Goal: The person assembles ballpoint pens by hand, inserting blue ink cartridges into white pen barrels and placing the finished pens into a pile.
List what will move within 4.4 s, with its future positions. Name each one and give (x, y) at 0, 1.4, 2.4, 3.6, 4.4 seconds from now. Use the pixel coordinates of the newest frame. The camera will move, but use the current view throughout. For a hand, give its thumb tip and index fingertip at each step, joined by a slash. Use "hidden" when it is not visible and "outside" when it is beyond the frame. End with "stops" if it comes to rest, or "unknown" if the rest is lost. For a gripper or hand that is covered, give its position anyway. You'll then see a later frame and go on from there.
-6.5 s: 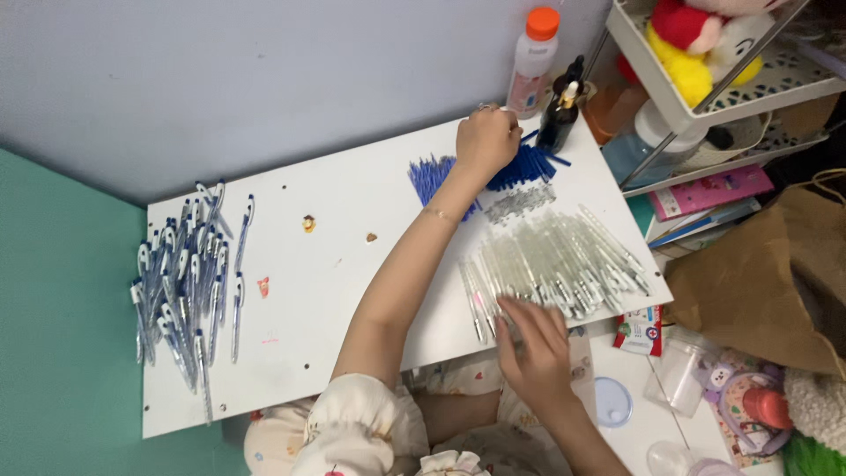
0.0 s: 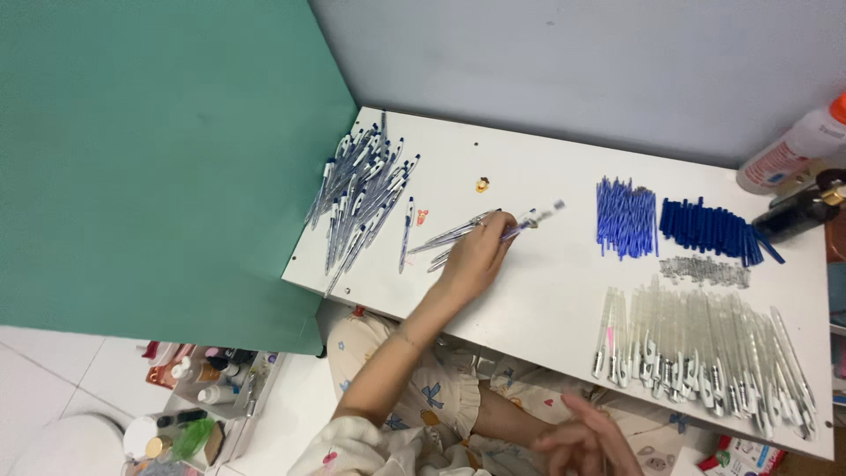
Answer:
thin metal rod tool: hidden (683, 445) (652, 454) (690, 456) hidden
clear ballpoint pen with white clip: (526, 223) (587, 347) (575, 347) (603, 403) (539, 356)
dark blue pen plunger: hidden (616, 317) (599, 318) (657, 409) (724, 209)
left hand: (509, 237)/(511, 230) (563, 379)/(575, 372) (552, 377)/(558, 385) (574, 401)/(581, 399) (535, 374)/(552, 342)
right hand: outside/(566, 397) (628, 397)/(627, 396) (611, 415)/(612, 409) (662, 409)/(641, 382) (722, 205)/(754, 227)

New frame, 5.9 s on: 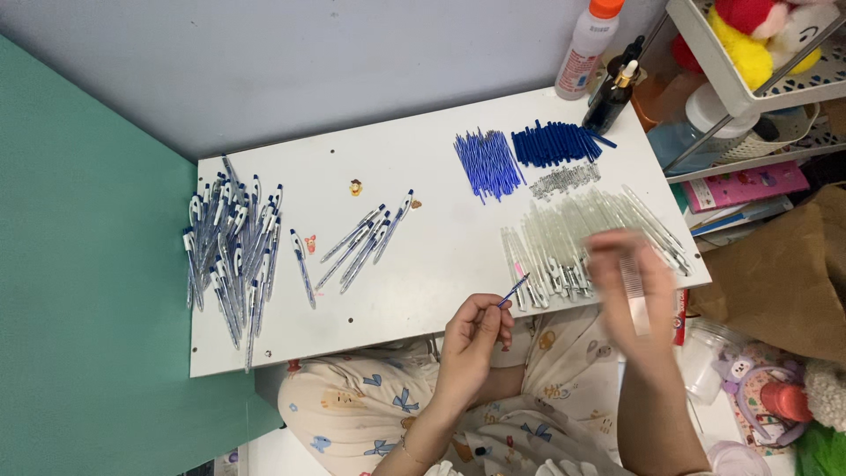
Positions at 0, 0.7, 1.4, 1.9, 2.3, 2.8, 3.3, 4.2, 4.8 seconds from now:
thin metal rod tool: hidden hidden (559, 259) (555, 263) (571, 301) (543, 310) (550, 345) (542, 358) (609, 365)
clear ballpoint pen with white clip: (632, 278) (554, 173) hidden hidden hidden hidden hidden hidden hidden
clear ballpoint pen with white clip: (393, 226) (393, 226) (393, 226) (402, 215) (402, 219) (458, 278) (474, 298) (468, 300) (465, 311)
blue ink cartridge: (513, 291) (472, 242) hidden hidden hidden hidden hidden hidden hidden
dark blue pen plunger: hidden hidden hidden hidden hidden (462, 245) (484, 266) (477, 269) (475, 281)
left hand: (495, 309)/(508, 306) (476, 266)/(481, 278) (482, 175)/(467, 181) (407, 242)/(401, 224) (400, 234)/(393, 226) (453, 294)/(470, 284) (473, 319)/(477, 302) (466, 324)/(473, 316) (458, 333)/(467, 321)
right hand: (589, 258)/(584, 248) (556, 188)/(559, 187) (553, 252)/(547, 230) (550, 257)/(547, 234) (545, 264)/(540, 243) (501, 303)/(504, 302) (497, 323)/(502, 320) (495, 327)/(495, 327) (552, 315)/(548, 308)

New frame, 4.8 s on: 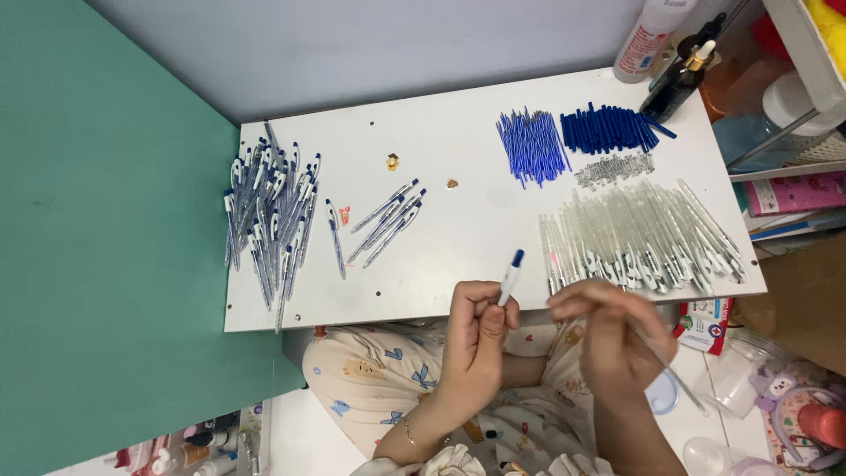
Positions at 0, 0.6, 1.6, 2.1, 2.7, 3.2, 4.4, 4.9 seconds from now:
thin metal rod tool: (657, 358) (640, 355) (653, 153) (652, 143) (622, 323) (811, 299) hidden (568, 249)
clear ballpoint pen with white clip: (508, 287) (535, 332) (468, 296) (465, 292) (559, 285) (771, 258) (664, 145) hidden
blue ink cartridge: hidden hidden hidden hidden hidden (549, 276) (499, 164) (503, 129)
dark blue pen plunger: (518, 258) (570, 323) (638, 130) hidden hidden hidden hidden hidden
left hand: (496, 310)/(505, 298) (514, 342)/(529, 331) (470, 314)/(462, 270) (458, 292)/(433, 258) (511, 278)/(518, 271) (519, 286)/(529, 281) (518, 197)/(512, 195) (528, 159)/(512, 155)
right hand: (597, 301)/(595, 292) (569, 327)/(558, 315) (638, 134)/(631, 129) (629, 128)/(630, 127) (573, 297)/(581, 281) (828, 257)/(811, 248) (657, 156)/(658, 158) (565, 238)/(564, 216)

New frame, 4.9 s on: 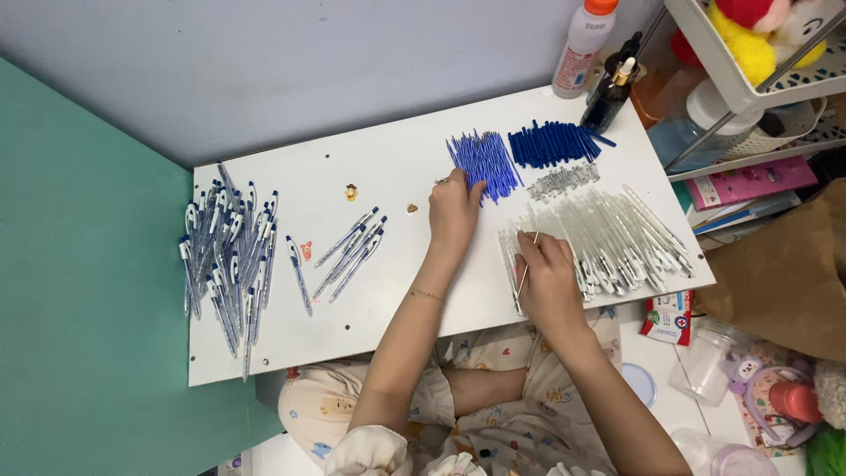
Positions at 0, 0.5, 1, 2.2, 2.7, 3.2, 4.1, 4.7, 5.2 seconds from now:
thin metal rod tool: (526, 268) hidden hidden (570, 359) (558, 392) (581, 386) (624, 243) (580, 155) (624, 180)
clear ballpoint pen with white clip: (358, 264) (369, 258) (379, 251) (480, 323) (484, 340) (501, 376) (427, 349) (424, 377) (440, 360)
dark blue pen plunger: hidden hidden hidden (476, 273) (483, 293) (530, 365) (571, 207) (587, 147) (588, 152)
left hand: (479, 184)/(464, 181) (389, 255)/(382, 239) (376, 258)/(376, 250) (483, 344)/(488, 300) (487, 366)/(490, 323) (490, 381)/(517, 360) (434, 354)/(442, 336) (411, 349)/(418, 346) (408, 344)/(414, 341)
right hand: (523, 258)/(519, 237) (592, 191)/(590, 180) (607, 149)/(613, 143) (513, 344)/(509, 339) (516, 388)/(506, 363) (529, 361)/(518, 354) (590, 223)/(591, 220) (567, 144)/(569, 138) (614, 172)/(602, 167)

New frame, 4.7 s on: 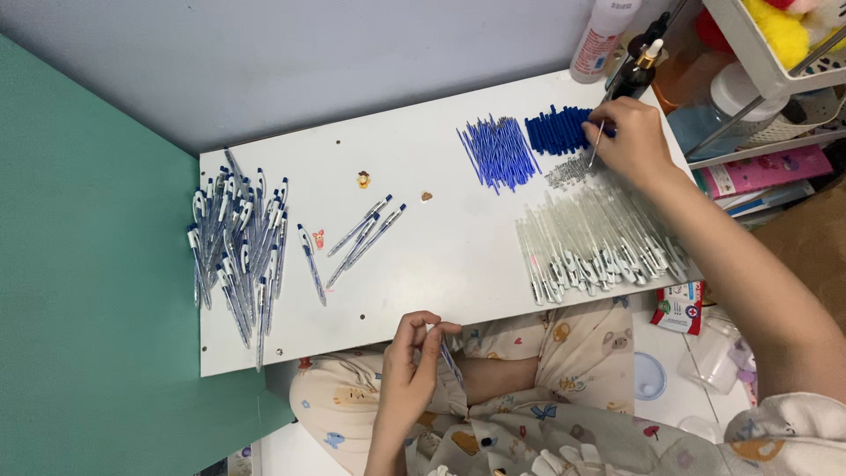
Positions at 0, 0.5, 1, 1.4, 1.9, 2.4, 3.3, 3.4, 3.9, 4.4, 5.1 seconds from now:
thin metal rod tool: (599, 136) (643, 162) (624, 151) (619, 146) (601, 141) (623, 122) (681, 299) (657, 300) (607, 248) (587, 259) (561, 272)
clear ballpoint pen with white clip: (448, 357) (462, 341) (463, 343) (469, 339) (473, 318) (443, 290) (665, 238) (623, 270) (578, 211) (589, 161) hidden
blue ink cartridge: hidden hidden hidden hidden hidden hidden (523, 314) (521, 311) (510, 303) (487, 226) (466, 147)
dark blue pen plunger: (605, 128) (606, 133) (586, 125) (582, 124) hidden hidden hidden hidden hidden hidden hidden
left hand: (434, 329)/(441, 327) (429, 326)/(435, 322) (434, 328)/(438, 324) (434, 327)/(438, 324) (438, 341)/(429, 340) (442, 335)/(457, 319) (508, 328)/(521, 331) (508, 327)/(526, 330) (492, 323)/(510, 325) (476, 247)/(480, 252) (487, 163)/(481, 166)
right hand: (586, 125)/(588, 119) (633, 154)/(621, 149) (616, 147)/(609, 142) (600, 140)/(599, 137) (584, 127)/(592, 128) (617, 121)/(613, 117) (665, 239)/(639, 231) (620, 246)/(611, 246) (545, 218)/(551, 208) (588, 171)/(588, 162) (552, 253)/(548, 244)

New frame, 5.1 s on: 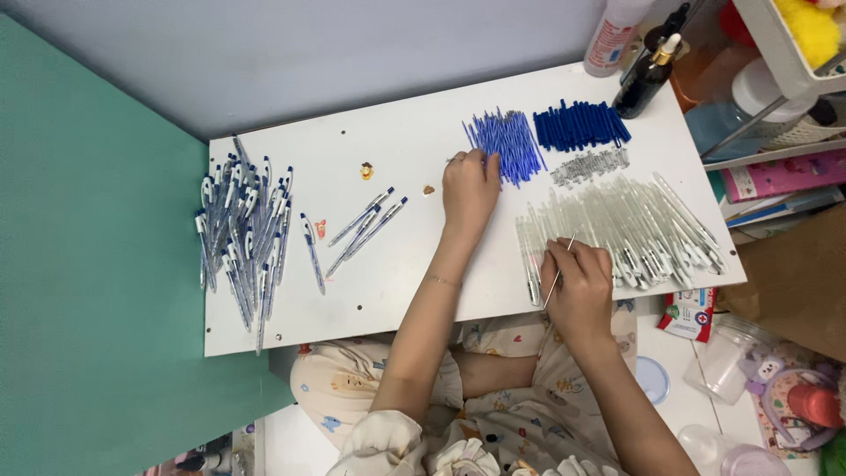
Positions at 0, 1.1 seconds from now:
thin metal rod tool: (559, 274) (539, 313)
clear ballpoint pen with white clip: (377, 227) (465, 289)
left hand: (492, 158)/(485, 161) (452, 290)/(481, 296)
right hand: (551, 254)/(547, 244) (497, 306)/(496, 305)

